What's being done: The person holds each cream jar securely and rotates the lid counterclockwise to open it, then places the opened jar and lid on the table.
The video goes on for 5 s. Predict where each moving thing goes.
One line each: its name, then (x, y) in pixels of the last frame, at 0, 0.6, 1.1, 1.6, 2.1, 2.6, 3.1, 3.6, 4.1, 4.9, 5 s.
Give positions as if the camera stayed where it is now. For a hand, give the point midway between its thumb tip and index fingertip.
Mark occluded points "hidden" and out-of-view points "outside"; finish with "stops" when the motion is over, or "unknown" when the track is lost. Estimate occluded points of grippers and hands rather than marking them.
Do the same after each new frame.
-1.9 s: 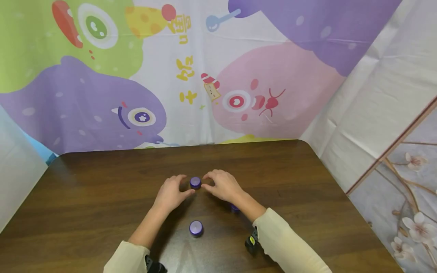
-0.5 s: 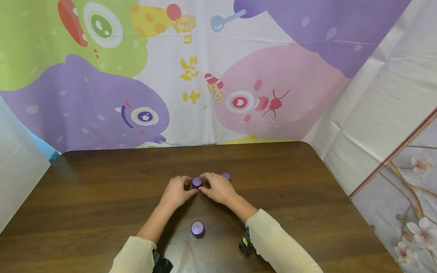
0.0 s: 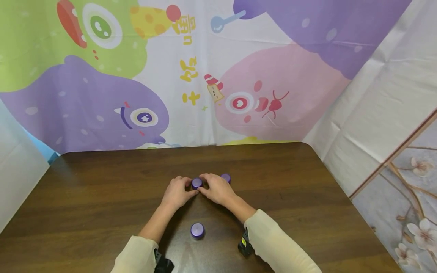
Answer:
left hand: (195, 185) (195, 185) (195, 185) (196, 183) (197, 182) (199, 182) (201, 184) stops

